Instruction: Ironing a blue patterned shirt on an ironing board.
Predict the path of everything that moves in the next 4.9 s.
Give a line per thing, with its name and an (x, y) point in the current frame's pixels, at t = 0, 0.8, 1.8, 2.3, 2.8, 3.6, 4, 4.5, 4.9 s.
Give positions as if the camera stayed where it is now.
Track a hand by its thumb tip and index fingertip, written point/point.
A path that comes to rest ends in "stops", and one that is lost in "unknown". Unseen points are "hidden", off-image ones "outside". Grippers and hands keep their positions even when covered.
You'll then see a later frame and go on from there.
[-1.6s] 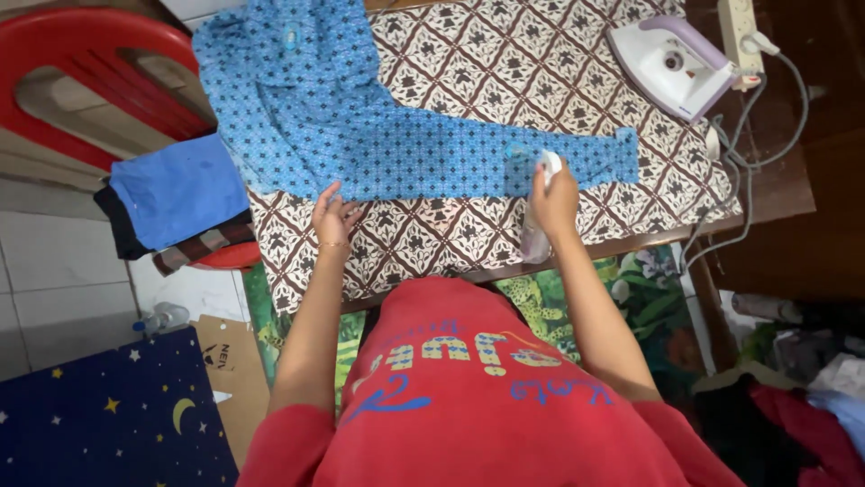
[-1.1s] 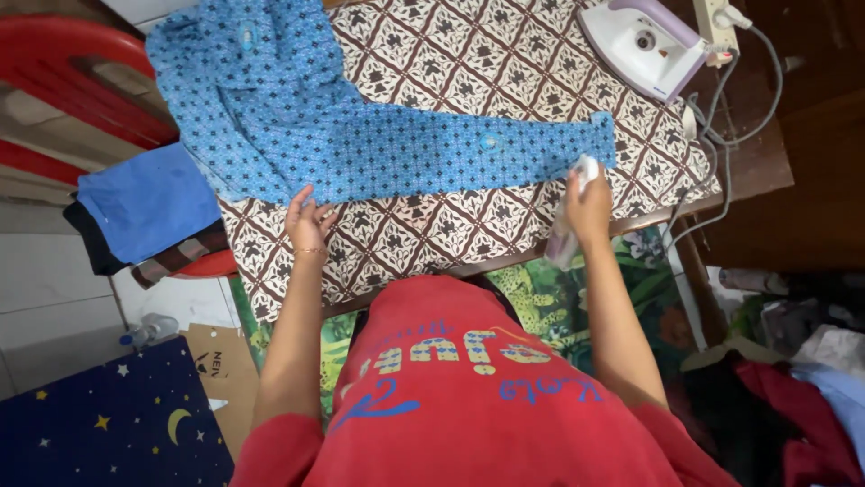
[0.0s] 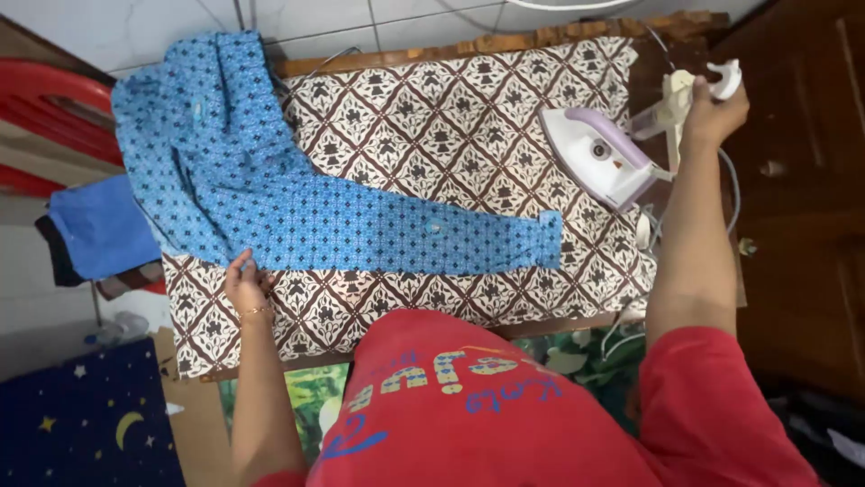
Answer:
blue patterned shirt: (277, 203) (277, 203) (277, 203) (277, 203) (277, 203) (277, 203) (277, 203) (289, 214) (378, 203)
white and purple iron: (601, 156) (560, 158) (467, 260) (430, 263) (318, 223) (279, 252) (412, 235) (531, 149) (530, 143)
clear spray bottle: (680, 106) (658, 116) stops
left hand: (250, 260)/(248, 249) (250, 256)/(248, 246) (255, 257)/(252, 247) (247, 249)/(245, 233) (241, 251)/(236, 235) (225, 252)/(226, 240) (222, 248)/(221, 239) (264, 256)/(252, 225) (454, 296)/(466, 282)
right hand: (698, 76)/(721, 65) (547, 144)/(570, 136) (445, 254)/(469, 241) (410, 261)/(438, 243) (300, 220)/(330, 200) (268, 266)/(293, 233) (407, 207)/(444, 209) (511, 135)/(544, 119) (457, 194)/(462, 179)

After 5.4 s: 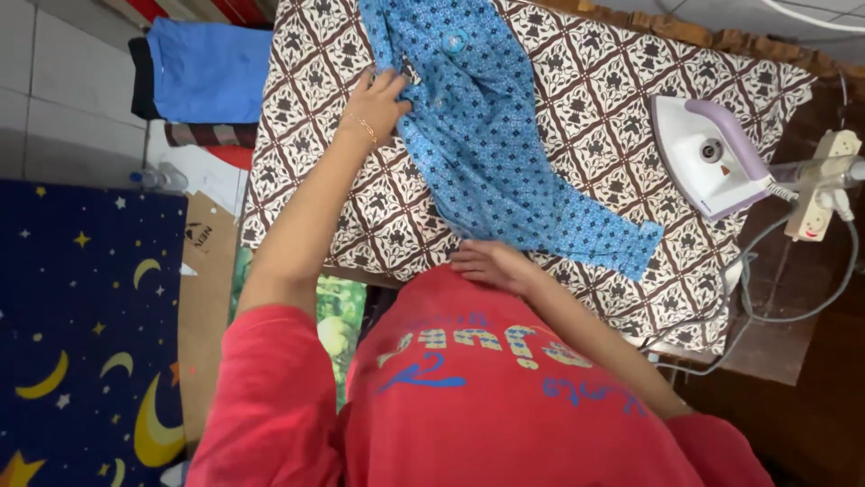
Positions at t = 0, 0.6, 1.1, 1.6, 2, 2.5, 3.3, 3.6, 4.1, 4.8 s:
blue patterned shirt: (487, 149) (471, 106) (628, 254) (646, 262) (553, 196) (548, 200) (547, 184) (559, 179) (557, 188) (557, 188)
left hand: (384, 132)/(405, 106) (445, 183)/(465, 159) (435, 207)/(465, 191) (366, 163)/(390, 142) (343, 140)/(356, 132) (346, 147)/(346, 137) (321, 93)/(304, 70) (313, 111)/(313, 92) (321, 102)/(317, 90) (483, 201)/(509, 175)
right hand: (469, 240)/(456, 248) (506, 201)/(510, 181) unknown

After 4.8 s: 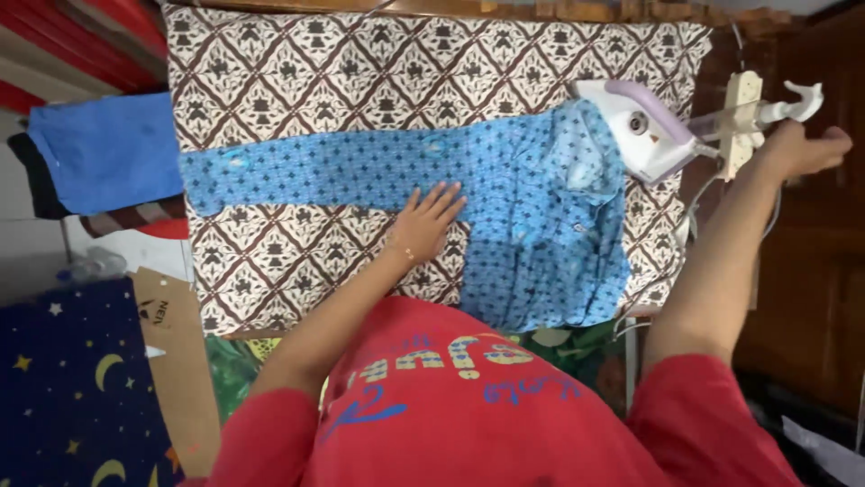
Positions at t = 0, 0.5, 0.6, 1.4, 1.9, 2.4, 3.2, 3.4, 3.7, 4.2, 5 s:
clear spray bottle: (750, 118) (783, 99) (807, 96) (440, 222) (377, 277) (348, 261) (504, 273) (523, 260) (517, 64) outside (442, 1)
left hand: (442, 226)/(460, 196) (478, 227)/(506, 181) (478, 225)/(506, 182) (373, 259)/(382, 244) (225, 210)/(211, 197) (202, 225)/(206, 223) (240, 211)/(241, 208) (247, 214)/(249, 211) (263, 235)/(261, 232) (270, 245)/(267, 237) (267, 225)/(266, 223)
right hand: (798, 117)/(829, 118) (794, 88)/(815, 78) (803, 91)/(832, 80) (419, 219)/(434, 181) (347, 251)/(352, 230) (316, 231)/(326, 226) (511, 233)/(517, 230) (534, 215)/(538, 206) (522, 40)/(532, 10) outside (634, 116)/(657, 103)

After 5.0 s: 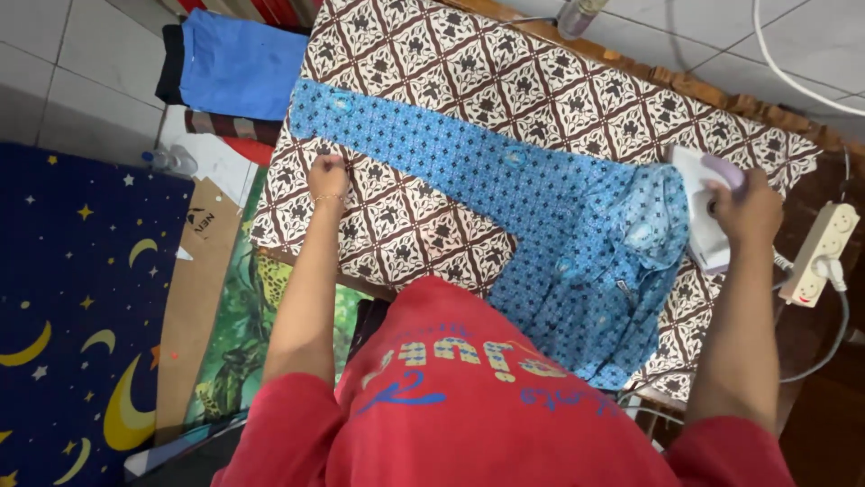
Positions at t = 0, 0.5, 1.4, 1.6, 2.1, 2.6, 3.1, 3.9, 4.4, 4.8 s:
white and purple iron: (710, 206) (535, 179) (494, 214) (524, 170) (487, 219) (488, 187) (370, 146) (347, 134) (557, 132) (674, 147)
left hand: (339, 160)/(339, 158) (346, 156)/(346, 153) (305, 127)/(284, 116) (307, 122)/(294, 114) (314, 123)/(309, 127) (308, 121)/(303, 125) (308, 132)/(301, 131) (261, 118)/(260, 117) (469, 163)/(472, 125) (472, 155)/(470, 115)
right hand: (713, 187)/(741, 183) (522, 174)/(555, 162) (467, 206)/(488, 189) (503, 146)/(532, 146) (467, 206)/(494, 195) (466, 174)/(498, 162) (353, 137)/(383, 129) (331, 125)/(361, 115) (535, 113)/(572, 112) (646, 134)/(684, 114)

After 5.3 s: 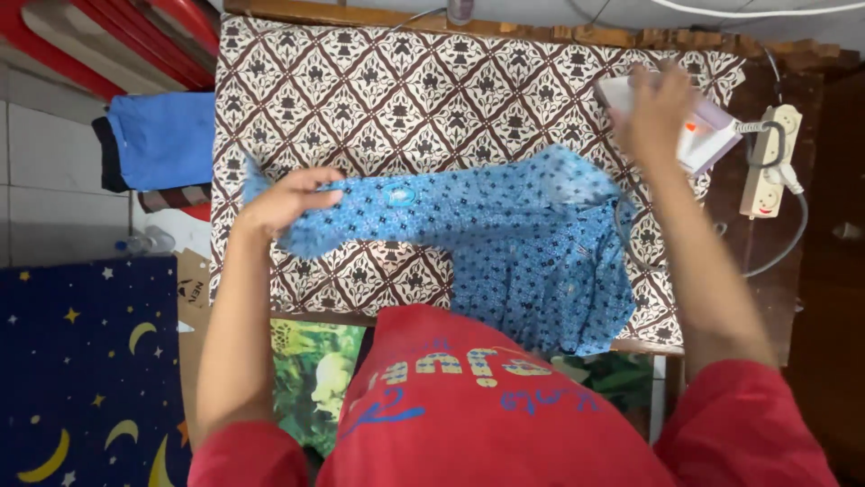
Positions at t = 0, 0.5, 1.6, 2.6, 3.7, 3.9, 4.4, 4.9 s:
blue patterned shirt: (507, 223) (367, 324) (207, 451) (349, 246) (366, 218) stops
left hand: (345, 194)/(353, 177) (206, 337)/(218, 282) (147, 383)/(163, 364) (315, 228)/(306, 219) (344, 187)/(327, 165) (387, 249)/(388, 213) (377, 245)/(394, 213) (353, 197)/(343, 162)
right hand: (602, 115)/(631, 69) (349, 336)/(324, 307) outside/(200, 423) (568, 213)/(596, 222) (648, 184)/(651, 188) (590, 177)/(593, 169) (529, 224)/(537, 195) (508, 97)/(524, 66)

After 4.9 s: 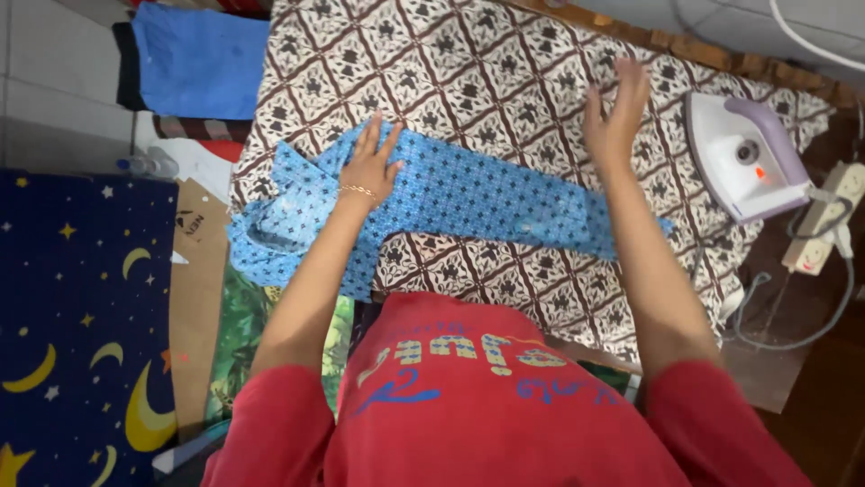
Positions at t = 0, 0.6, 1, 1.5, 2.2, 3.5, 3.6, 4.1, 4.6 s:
white and purple iron: (747, 157) (747, 157) (747, 157) (747, 157) (747, 157) (747, 157) (747, 157) (730, 159) (510, 224)
clear spray bottle: hidden outside (543, 268) (478, 268) (566, 319) (521, 83) (548, 111) (533, 120) (533, 120)
left hand: (399, 164)/(396, 123) (387, 170)/(386, 128) (379, 151)/(391, 121) (316, 127)/(325, 105) (359, 136)/(361, 132) (372, 158)/(367, 145) (373, 156)/(367, 143) (366, 161)/(363, 140) (340, 142)/(355, 122)
right hand: (593, 89)/(622, 60) outside (535, 249)/(552, 225) (461, 244)/(465, 239) (564, 290)/(563, 285) (504, 84)/(509, 46) (486, 103)/(498, 54) (750, 158)/(784, 132) (490, 216)/(512, 205)

